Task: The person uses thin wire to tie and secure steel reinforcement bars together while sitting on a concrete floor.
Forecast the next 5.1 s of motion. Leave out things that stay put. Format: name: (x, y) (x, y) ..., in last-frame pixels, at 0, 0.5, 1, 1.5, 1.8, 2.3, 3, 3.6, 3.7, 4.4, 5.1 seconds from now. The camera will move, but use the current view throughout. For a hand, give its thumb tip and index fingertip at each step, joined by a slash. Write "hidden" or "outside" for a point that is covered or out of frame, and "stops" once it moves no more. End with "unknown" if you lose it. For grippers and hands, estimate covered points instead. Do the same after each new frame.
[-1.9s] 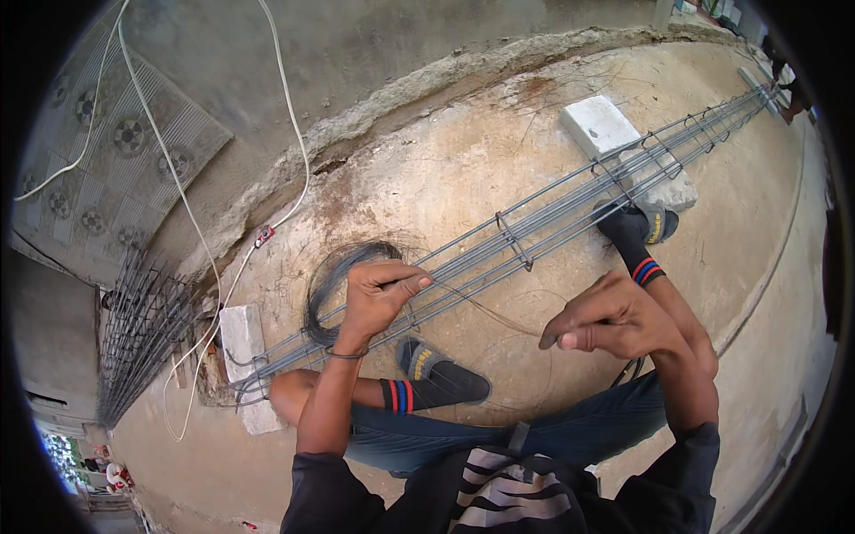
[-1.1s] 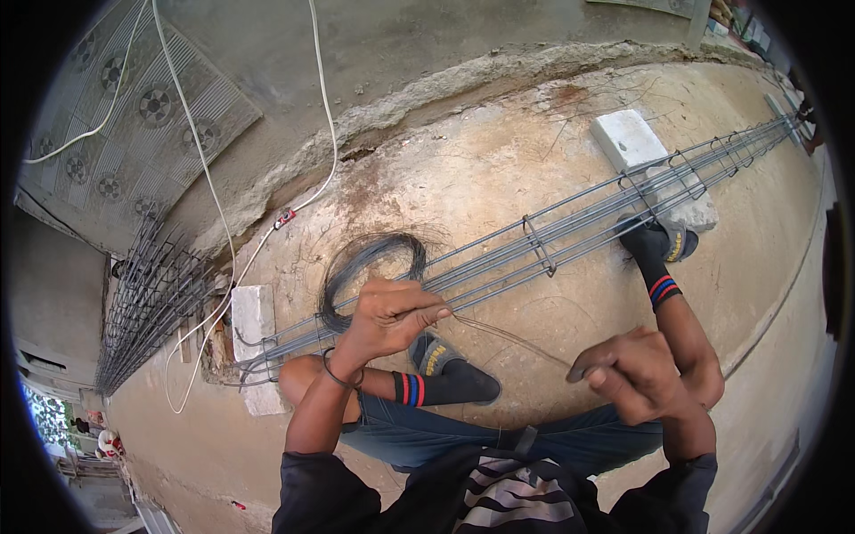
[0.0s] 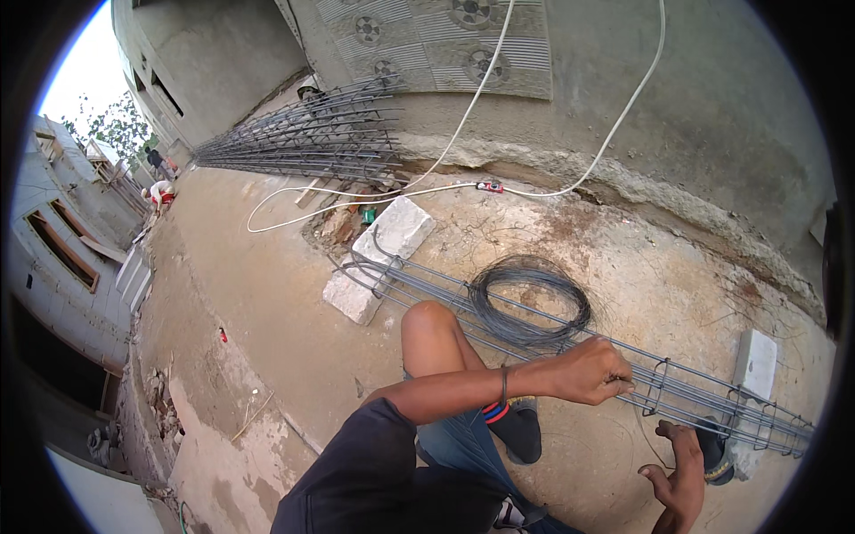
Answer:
single length of thin tie wire: (641, 427) (619, 398) (608, 420) (623, 414) (624, 413) (620, 387) (601, 445) (635, 437) (620, 444) (672, 408) (659, 439)
left hand: (630, 392)/(623, 388) (600, 373)/(596, 370) (609, 380)/(608, 380) (578, 382)/(584, 376) (587, 370)/(584, 367) (595, 363)/(583, 374) (591, 382)/(592, 376) (584, 410)/(589, 408) (586, 410)/(592, 407) (605, 372)/(596, 374) (590, 434)/(587, 424)
right hand: (651, 456)/(663, 437) (650, 436)/(648, 431) (607, 461)/(607, 465) (656, 455)/(656, 457) (658, 450)/(670, 430) (635, 418)/(660, 401) (668, 450)/(664, 436) (660, 455)/(660, 455) (641, 466)/(641, 466) (688, 459)/(697, 441) (691, 445)/(694, 442)

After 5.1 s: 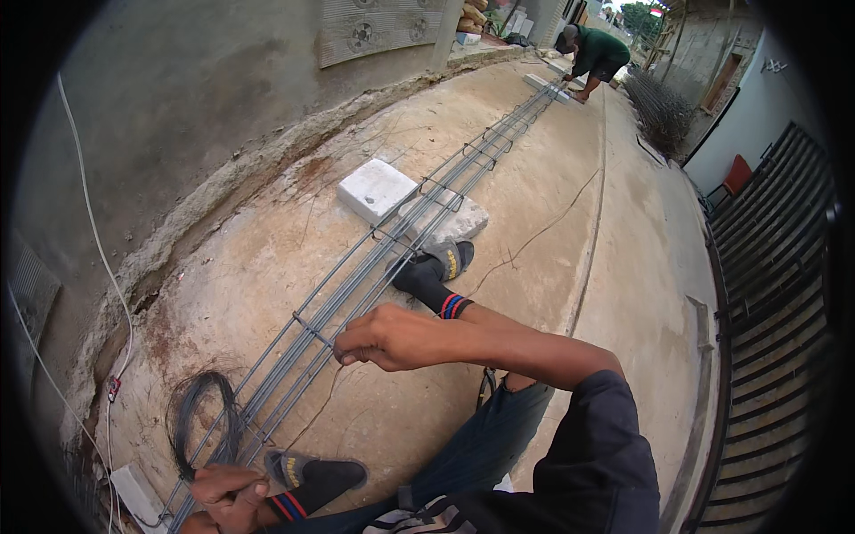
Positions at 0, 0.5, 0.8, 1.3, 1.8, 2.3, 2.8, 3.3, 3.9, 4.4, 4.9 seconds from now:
single length of thin tie wire: (321, 407) (344, 413) (336, 394) (302, 392) (344, 423) (331, 427) (311, 411) (325, 419) (328, 404) (336, 383) (316, 404)
left hand: (284, 490)/(278, 483) (295, 497)/(291, 492) (248, 438)/(245, 438) (293, 435)/(303, 443) (302, 475)/(305, 473) (268, 456)/(272, 448) (253, 472)/(256, 459) (226, 443)/(226, 443) (166, 446)/(164, 449) (153, 468)/(151, 478) (136, 484)/(134, 479)
right hand: (351, 360)/(350, 355) (369, 368)/(375, 360) (384, 363)/(392, 353) (357, 373)/(346, 364) (361, 389)/(360, 388) (384, 415)/(385, 405) (367, 404)/(366, 402) (390, 404)/(399, 416) (409, 359)/(402, 354) (408, 340)/(409, 338) (395, 371)/(373, 366)

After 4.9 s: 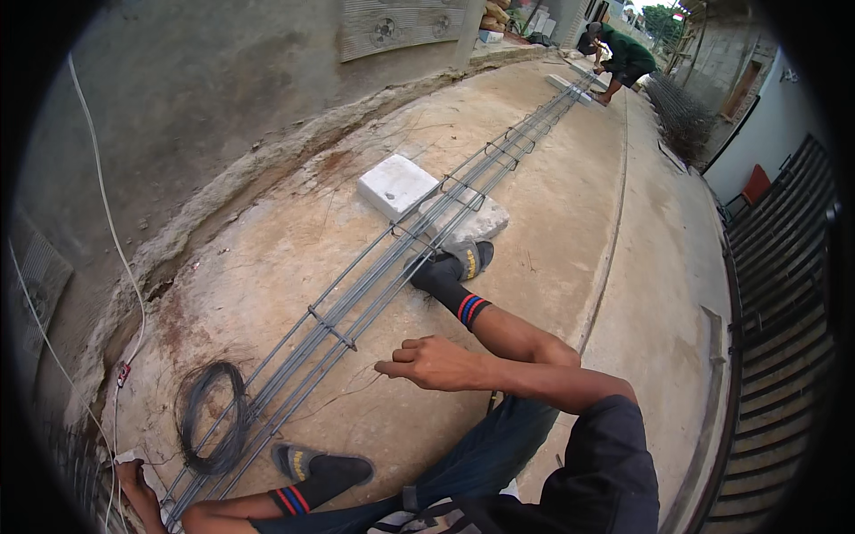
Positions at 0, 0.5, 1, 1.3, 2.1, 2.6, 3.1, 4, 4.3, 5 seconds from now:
left hand: (140, 472)/(139, 466) (190, 307)/(152, 257) (237, 417)/(230, 422) (227, 403)/(225, 410) (242, 446)/(224, 431) (213, 444)/(208, 440) (217, 431)/(212, 433) stops
right hand: (408, 371)/(387, 365) (493, 92)/(493, 53) (413, 382)/(399, 366) (391, 399)/(378, 385) (380, 423)/(368, 410) (388, 432)/(377, 419) (390, 435)/(381, 422) (394, 435)/(386, 422) stops

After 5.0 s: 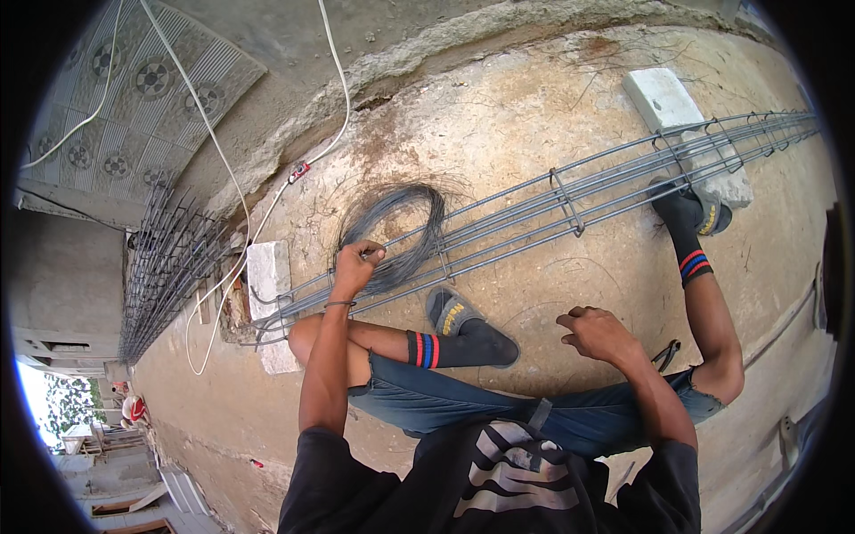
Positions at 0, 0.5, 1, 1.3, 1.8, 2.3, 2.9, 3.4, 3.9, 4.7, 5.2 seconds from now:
coil of thin dark tie wire: (391, 239) (391, 238) (384, 236) (382, 239) (383, 238) (383, 237) (384, 237) (381, 236) (384, 241) (370, 241) (378, 243)
left hand: (382, 252)/(381, 254) (399, 258)/(377, 267) (388, 253)/(390, 265) (403, 263)/(400, 272) (407, 260)/(405, 270) (417, 260)/(410, 264) (380, 279)/(376, 274) (398, 277)/(393, 271) (358, 241)/(355, 244) (396, 240)/(388, 204) (357, 197)/(353, 184)
right hand: (565, 342)/(566, 326) (499, 320)/(489, 300) (419, 260)/(417, 251) (428, 258)/(428, 248) (433, 232)/(433, 226) (427, 251)/(420, 227) (448, 245)/(440, 239) (411, 279)/(404, 268) (475, 248)/(471, 241) (487, 127)/(494, 148) (433, 175)/(438, 174)

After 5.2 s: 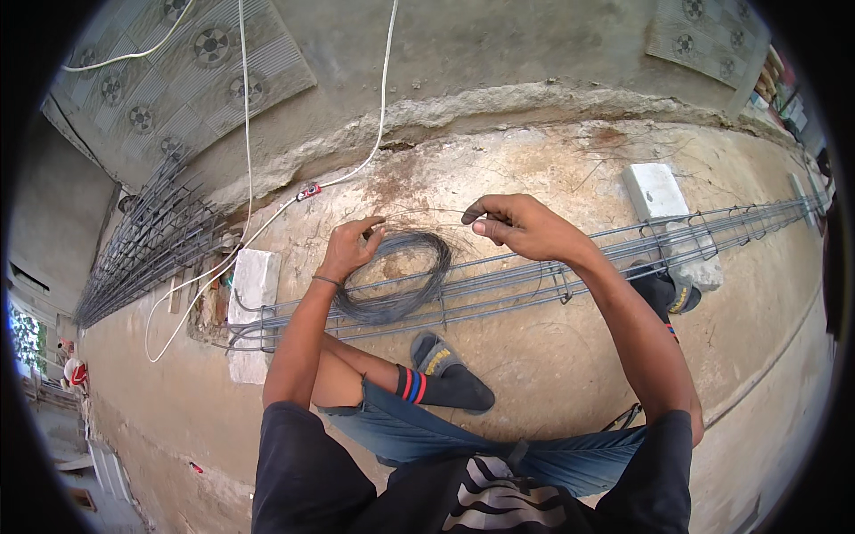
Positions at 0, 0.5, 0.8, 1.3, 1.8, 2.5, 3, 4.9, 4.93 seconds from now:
coil of thin dark tie wire: (391, 276) (392, 281) (391, 274) (385, 276) (380, 274) (396, 273) (367, 230) hidden hidden
left hand: (380, 229)/(378, 217) (343, 232)/(346, 228) (363, 261)/(358, 252) (356, 325)/(369, 294) (309, 258)/(302, 267) (352, 290)/(316, 291) (361, 222)/(345, 201) (686, 156)/(678, 123) (672, 160)/(666, 134)
right hand: (474, 226)/(473, 226) (332, 233)/(356, 234) (372, 229)/(371, 224) (424, 251)/(404, 244) (484, 332)/(452, 298) (368, 295)/(388, 296) (367, 203)/(368, 215) unknown

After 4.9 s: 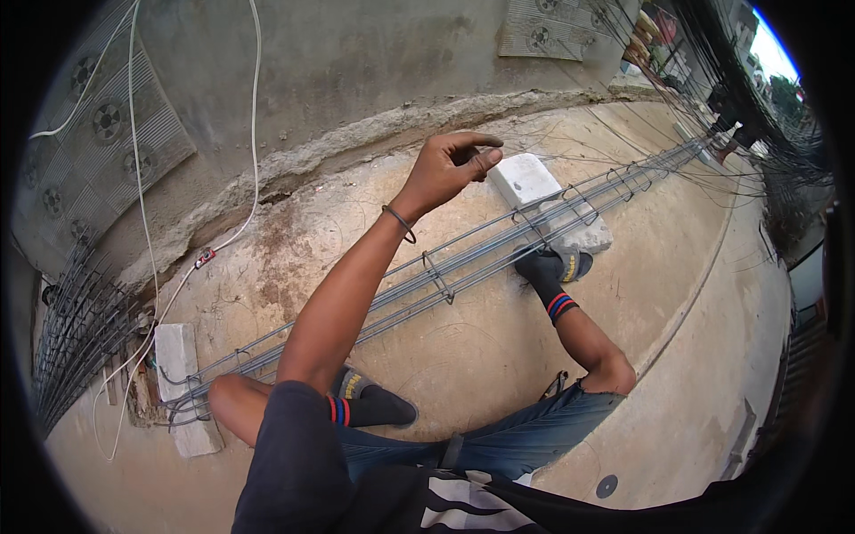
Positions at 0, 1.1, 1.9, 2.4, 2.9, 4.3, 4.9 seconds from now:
coil of thin dark tie wire: (748, 93) (490, 171) (467, 166) (450, 173) (428, 195) (408, 220) (395, 167)
left hand: (495, 148)/(493, 126) (479, 86)/(492, 74) (435, 82)/(450, 63) (427, 93)/(435, 79) (424, 116)/(428, 106) (391, 154)/(412, 141) (391, 109)/(381, 85)
right hand: (726, 55)/(729, 55) (598, 55)/(583, 49) (604, 22)/(609, 21) (558, 67)/(559, 60) (504, 76)/(492, 67) (573, 51)/(581, 52) (575, 104)/(553, 123)

